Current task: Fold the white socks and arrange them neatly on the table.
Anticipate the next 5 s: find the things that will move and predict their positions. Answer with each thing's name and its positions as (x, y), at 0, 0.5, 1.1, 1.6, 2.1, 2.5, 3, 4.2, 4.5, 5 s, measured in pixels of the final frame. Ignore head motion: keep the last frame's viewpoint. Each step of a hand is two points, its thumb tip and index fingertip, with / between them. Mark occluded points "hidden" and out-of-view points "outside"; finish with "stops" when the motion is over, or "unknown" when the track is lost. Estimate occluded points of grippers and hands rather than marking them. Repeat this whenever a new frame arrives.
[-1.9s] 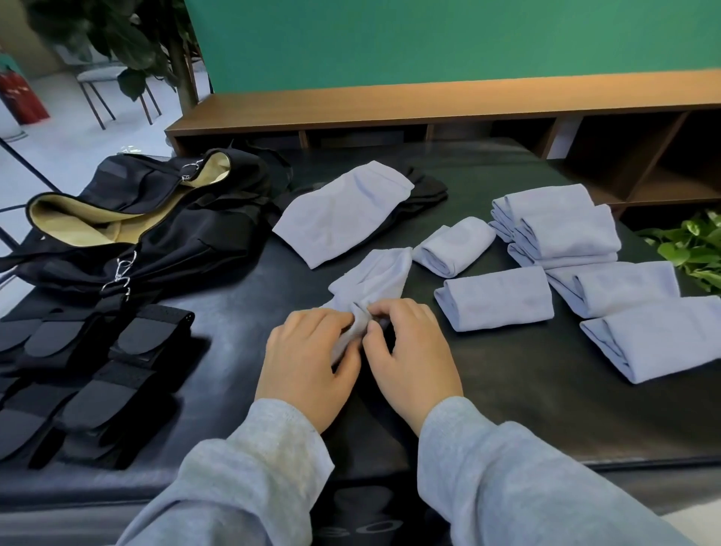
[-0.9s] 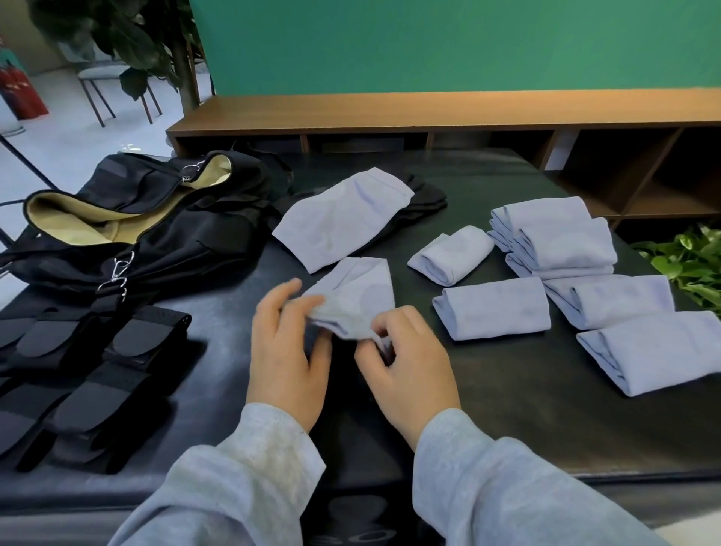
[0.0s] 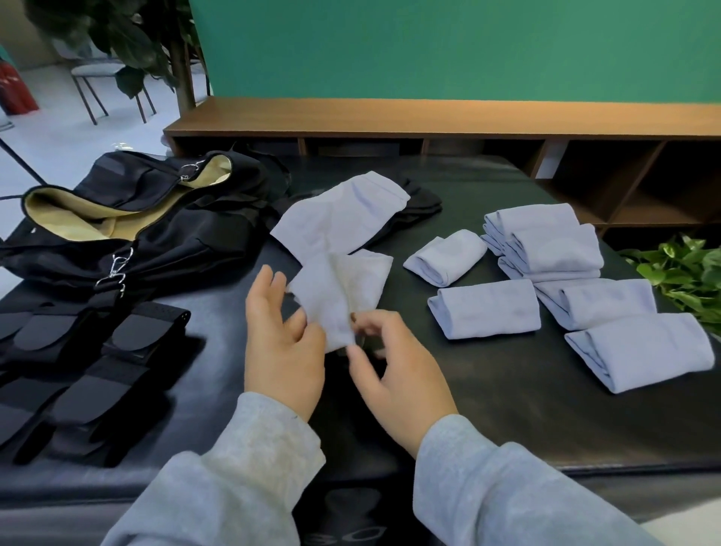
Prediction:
white sock: (340, 293) (367, 334) (366, 346) (367, 342) (365, 339) (348, 331) (341, 329) (342, 338) (347, 345) (344, 347)
left hand: (314, 322)/(275, 253) (358, 393)/(365, 286) (340, 391)/(295, 312) (323, 374)/(325, 334) (364, 407)/(372, 383) (333, 368)/(308, 356) (358, 395)/(343, 373) (328, 371)/(295, 345) (321, 376)/(310, 334) (380, 423)/(370, 392)
right hand: (344, 346)/(342, 320) (391, 404)/(417, 332) (406, 384)/(406, 384) (415, 361)/(421, 345) (403, 369)/(396, 341) (370, 412)/(356, 368) (390, 357)/(394, 319) (380, 396)/(373, 381) (397, 373)/(392, 368) (387, 381)/(387, 368)

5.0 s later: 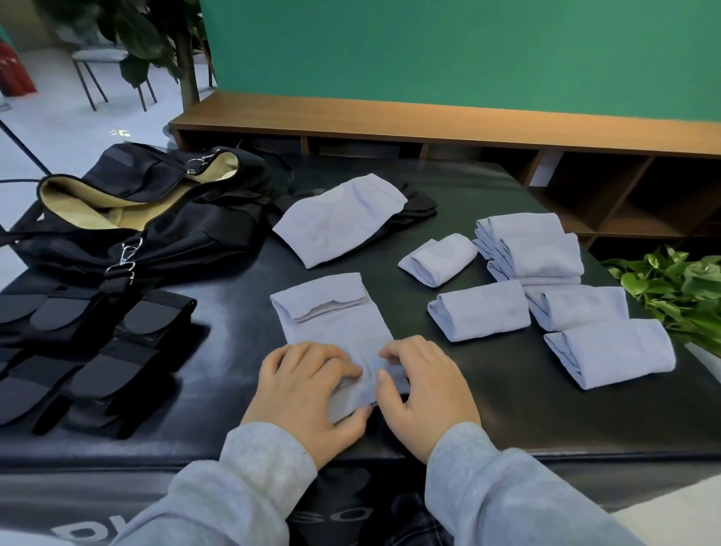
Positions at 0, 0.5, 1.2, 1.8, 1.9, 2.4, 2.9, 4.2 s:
left hand: (370, 408)/(362, 381) (345, 373)/(349, 369) (325, 353)/(319, 335) (310, 337)/(296, 332) (304, 356)/(318, 347) (341, 389)/(342, 355) (333, 369)/(327, 367) (296, 333)/(306, 315)
right hand: (378, 370)/(379, 359) (382, 388)/(367, 366) (391, 342)/(389, 345) (397, 345)/(399, 343) (399, 351)/(399, 345) (387, 387)/(375, 353) (396, 364)/(392, 359) (397, 337)/(388, 316)

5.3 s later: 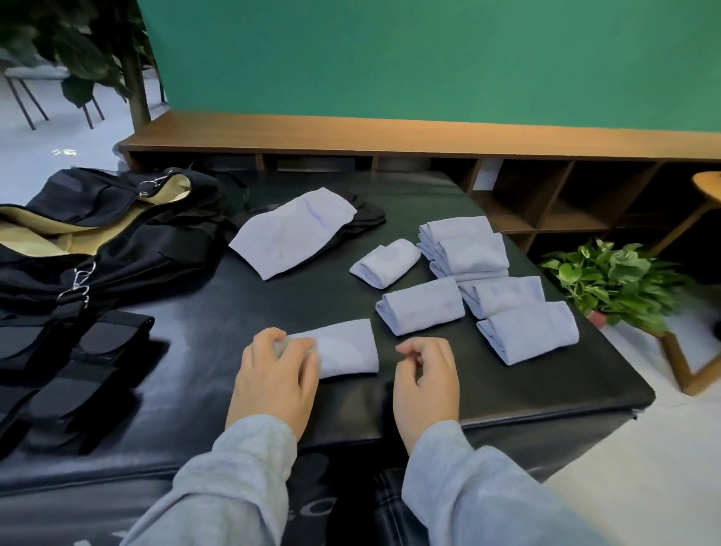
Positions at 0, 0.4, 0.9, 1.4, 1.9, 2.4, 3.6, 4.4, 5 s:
white sock: (331, 348) (395, 371) (424, 344) (421, 324) (411, 308) (405, 312) stops
white sock: (291, 231) (291, 231) (291, 231) (291, 231) (291, 231) (291, 231) (276, 320) (294, 346) (299, 348)
left hand: (310, 353)/(313, 346) (385, 371)/(386, 356) (387, 387)/(395, 355) (397, 367)/(390, 319) (366, 342)/(358, 297) (322, 291)/(308, 263) (274, 383)/(266, 357) (304, 428)/(327, 403) (277, 421)/(290, 388)
right hand: (408, 362)/(394, 353) (419, 398)/(406, 377) (443, 372)/(437, 358) (422, 360)/(424, 317) (400, 335)/(409, 325) (398, 334)/(401, 302) (402, 336)/(404, 315) (333, 426)/(321, 400) (342, 407)/(331, 402)

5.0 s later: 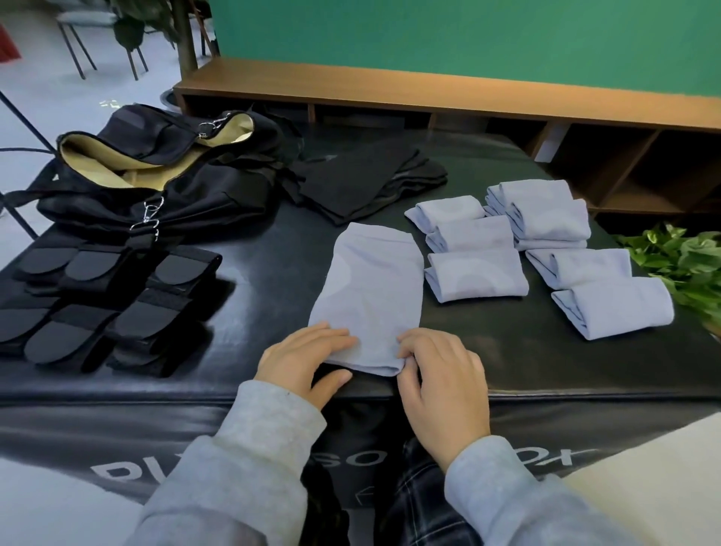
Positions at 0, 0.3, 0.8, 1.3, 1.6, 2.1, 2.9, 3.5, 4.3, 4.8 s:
white sock: (370, 298) (370, 300) (370, 296) (366, 296) (366, 298) (365, 296) (348, 289) (334, 295) (359, 349) (348, 339)
left hand: (347, 368)/(356, 339) (335, 352)/(344, 343) (333, 350)/(340, 310) (321, 321)/(318, 293) (325, 331)/(338, 333) (351, 355)/(346, 334) (315, 347)/(337, 323) (291, 361)/(293, 343) (332, 329)/(326, 303) (318, 301)/(319, 306)
right hand: (413, 362)/(399, 356) (403, 376)/(389, 347) (421, 346)/(416, 345) (410, 312)/(422, 328) (407, 319)/(413, 319) (395, 333)/(381, 304) (386, 336)/(382, 297) (389, 343)/(387, 297) (395, 352)/(380, 327) (380, 356)/(366, 332)

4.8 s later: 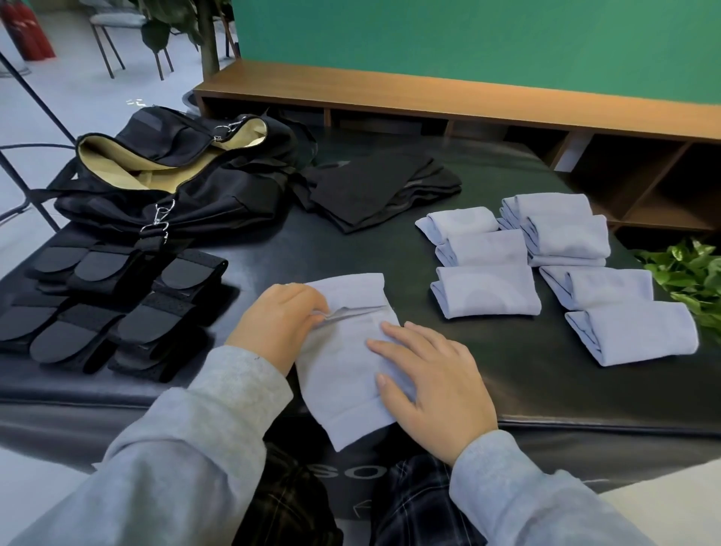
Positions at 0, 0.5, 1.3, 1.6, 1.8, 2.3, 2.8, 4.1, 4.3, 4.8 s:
white sock: (347, 356) (349, 352) (349, 346) (344, 323) (342, 320) (345, 321) (344, 320) (351, 327) stops
left hand: (321, 312)/(322, 316) (370, 419)/(363, 346) (359, 443)/(359, 361) (332, 364)/(333, 342) (322, 332)/(312, 306) (311, 348)/(324, 343) (307, 371)/(338, 337) (314, 298)/(298, 273) (318, 308)/(316, 276) (331, 311)/(334, 301)
right hand: (381, 372)/(369, 345) (381, 377)/(373, 348) (402, 399)/(382, 372) (389, 337)/(392, 348) (388, 321)/(390, 336) (396, 333)/(408, 338) (390, 359)/(379, 333) (393, 320)/(398, 299) (390, 320)/(392, 292) (382, 337)/(403, 322)

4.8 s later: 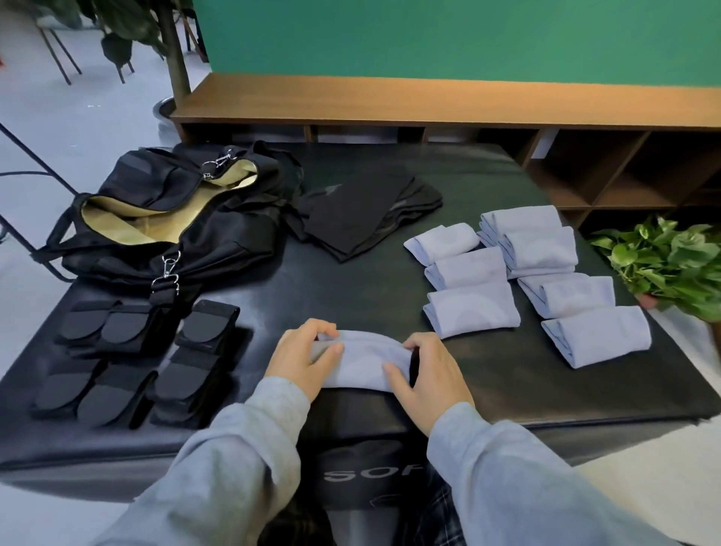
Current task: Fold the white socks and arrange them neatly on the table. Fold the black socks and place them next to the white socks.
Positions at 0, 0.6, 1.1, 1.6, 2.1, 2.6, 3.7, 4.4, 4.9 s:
white sock: (360, 360) (374, 360) (463, 284) (453, 232) (443, 234) (454, 225) stops
black sock: (351, 209) (351, 209) (351, 209) (351, 209) (351, 209) (351, 209) (359, 205) (348, 221) (365, 287)
left hand: (339, 345)/(341, 337) (355, 351)/(355, 346) (419, 300)/(437, 293) (418, 240)/(436, 229) (427, 250)/(428, 233) (440, 240)/(437, 228) (357, 248)/(346, 224) (337, 269)/(342, 250) (370, 328)/(378, 315)
right hand: (386, 364)/(403, 349) (411, 347)/(418, 347) (501, 278)/(497, 270) (484, 232)/(474, 217) (466, 291)/(456, 278) (455, 293)/(452, 269) (464, 287)/(466, 276) (465, 289)/(466, 280) (427, 341)/(420, 314)

